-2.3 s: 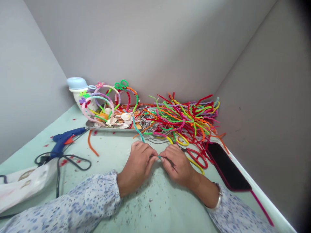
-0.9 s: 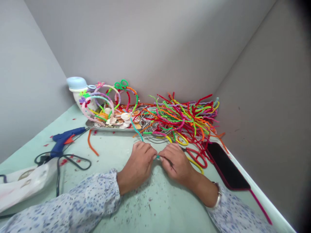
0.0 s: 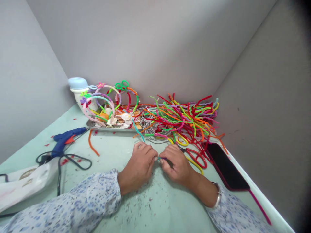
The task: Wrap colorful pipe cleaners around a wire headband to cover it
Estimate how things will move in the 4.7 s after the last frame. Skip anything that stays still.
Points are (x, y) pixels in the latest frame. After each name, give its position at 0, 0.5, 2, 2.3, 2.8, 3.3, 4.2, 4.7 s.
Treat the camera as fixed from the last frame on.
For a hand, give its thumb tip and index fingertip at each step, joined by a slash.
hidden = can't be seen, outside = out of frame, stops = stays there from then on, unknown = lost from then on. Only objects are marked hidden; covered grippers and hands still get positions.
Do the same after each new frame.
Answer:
teal pipe cleaner: (142, 137) (142, 136) (147, 133) (145, 132) (141, 137) (136, 134) (128, 138) (128, 138)
thin wire headband: (159, 158) (160, 157) (150, 142) (151, 142) (151, 142) (152, 141) stops
left hand: (156, 157)/(158, 161) (157, 158)/(159, 160) (158, 157)/(159, 155) (155, 155)/(157, 153) (158, 157)/(160, 151) (157, 155)/(157, 157) stops
right hand: (163, 160)/(160, 161) (163, 160)/(161, 161) (165, 157)/(163, 159) (168, 156)/(164, 157) (166, 156)/(163, 157) (162, 158)/(160, 160) stops

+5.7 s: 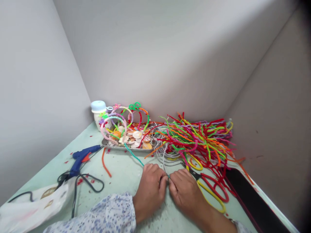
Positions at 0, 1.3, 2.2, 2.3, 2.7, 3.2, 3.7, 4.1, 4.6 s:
teal pipe cleaner: (138, 160) (139, 162) (139, 162) (139, 162) (139, 170) (144, 161) (132, 199) (124, 200) (120, 198)
thin wire headband: (164, 163) (165, 166) (164, 169) (164, 169) (168, 163) (174, 161) (162, 164) stops
left hand: (165, 176)/(167, 183) (167, 180)/(168, 187) (166, 182)/(167, 188) (167, 181)/(167, 188) (167, 182)/(171, 176) (179, 208)/(182, 209) (170, 183)/(174, 177) (170, 181)/(174, 179) (171, 181)/(173, 178)
right hand: (171, 180)/(173, 189) (174, 184)/(177, 193) (172, 185)/(175, 194) (172, 184)/(175, 193) (176, 181)/(180, 192) (183, 179)/(179, 185) (179, 186)/(183, 196) (179, 186)/(181, 194) (180, 185)/(180, 193)

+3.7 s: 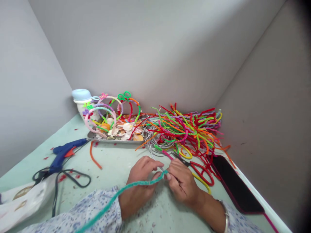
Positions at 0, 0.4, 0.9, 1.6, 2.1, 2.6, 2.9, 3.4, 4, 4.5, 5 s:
teal pipe cleaner: (120, 192) (111, 194) (107, 191) (131, 145) (144, 139) (142, 141) (144, 140) (148, 143) (151, 144) (152, 144) (148, 141)
thin wire headband: (153, 155) (153, 156) (153, 156) (154, 157) (161, 171) (161, 172) (161, 172) (160, 172) (160, 172) (160, 172) (160, 169)
left hand: (160, 173)/(164, 167) (161, 171)/(164, 169) (162, 171)/(164, 168) (160, 171)/(164, 172) (162, 172)/(161, 173) (161, 173)/(158, 175) (163, 172)/(160, 175) (162, 172)/(161, 176) (160, 172)/(159, 177) (160, 171)/(159, 177) (158, 168)/(161, 170)

